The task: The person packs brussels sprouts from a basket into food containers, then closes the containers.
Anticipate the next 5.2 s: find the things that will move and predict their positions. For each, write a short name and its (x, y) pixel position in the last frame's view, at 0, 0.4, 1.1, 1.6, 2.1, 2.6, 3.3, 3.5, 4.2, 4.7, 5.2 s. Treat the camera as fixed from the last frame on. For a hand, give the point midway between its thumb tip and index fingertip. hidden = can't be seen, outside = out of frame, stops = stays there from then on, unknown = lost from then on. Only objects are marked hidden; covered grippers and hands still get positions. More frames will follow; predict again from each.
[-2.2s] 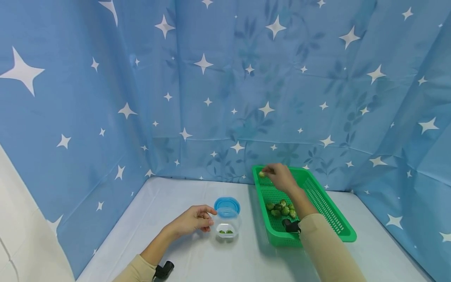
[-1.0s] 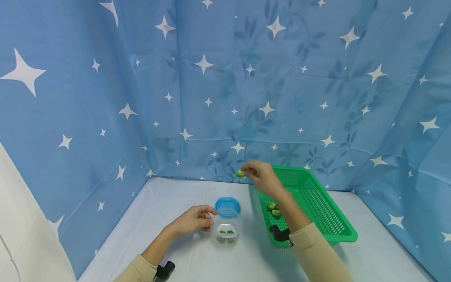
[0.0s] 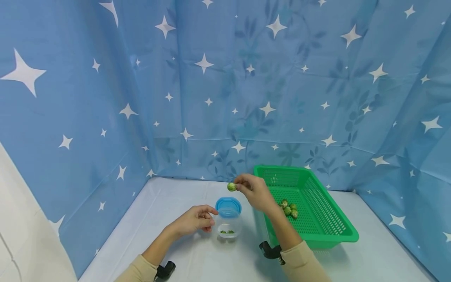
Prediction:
green brussels sprout: (232, 186) (232, 190) (228, 199) (226, 208) (224, 214) (221, 221) (220, 226) stops
right hand: (238, 186) (238, 190) (234, 199) (232, 208) (230, 215) (228, 221) (226, 225) stops

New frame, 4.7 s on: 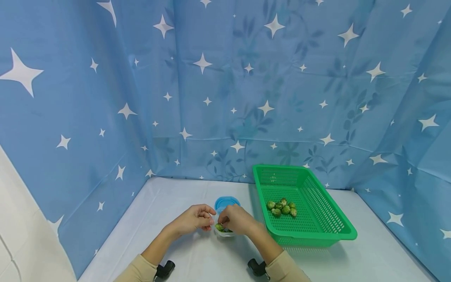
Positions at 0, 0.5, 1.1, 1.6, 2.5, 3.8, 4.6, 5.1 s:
right hand: (224, 227) (224, 226) (225, 216) (228, 202) (251, 179) (272, 179) (272, 190) (273, 196)

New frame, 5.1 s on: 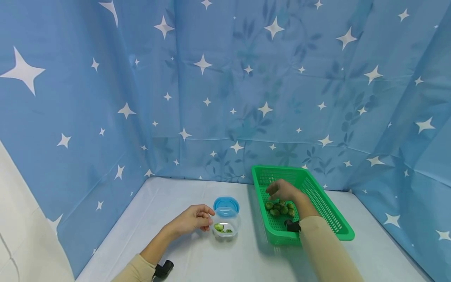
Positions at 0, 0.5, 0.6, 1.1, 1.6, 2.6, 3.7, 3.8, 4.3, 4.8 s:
pale green brussels sprout: (269, 205) (269, 205) (269, 205) (269, 205) (269, 204) (268, 201) (265, 184) (263, 182) (256, 174) (254, 179)
left hand: (216, 219) (216, 219) (216, 219) (217, 219) (217, 219) (216, 219) (216, 219) (216, 219) (216, 220) (221, 231)
right hand: (271, 197) (272, 202) (273, 203) (273, 205) (273, 204) (271, 199) (269, 183) (269, 181) (260, 175) (259, 179)

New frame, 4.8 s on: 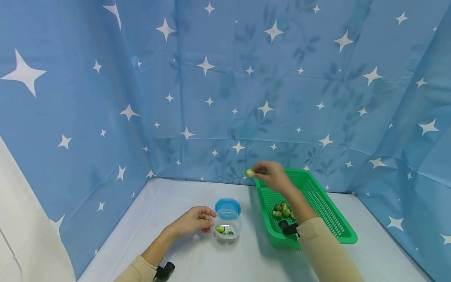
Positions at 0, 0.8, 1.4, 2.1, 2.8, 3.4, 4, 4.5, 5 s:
pale green brussels sprout: (249, 173) (238, 173) (232, 184) (232, 195) (228, 205) (224, 211) (222, 215) (222, 218) (221, 220)
right hand: (255, 174) (245, 176) (240, 186) (240, 199) (235, 209) (231, 214) (229, 216) (229, 219) (228, 220)

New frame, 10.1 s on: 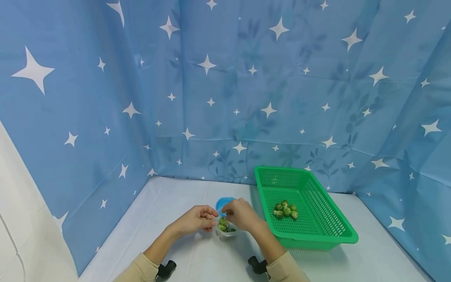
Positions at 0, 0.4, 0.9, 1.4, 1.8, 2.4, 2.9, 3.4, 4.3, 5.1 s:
right hand: (227, 216) (228, 211) (229, 204) (234, 190) (249, 180) (266, 175) (274, 176) (276, 177) (274, 189) (274, 199)

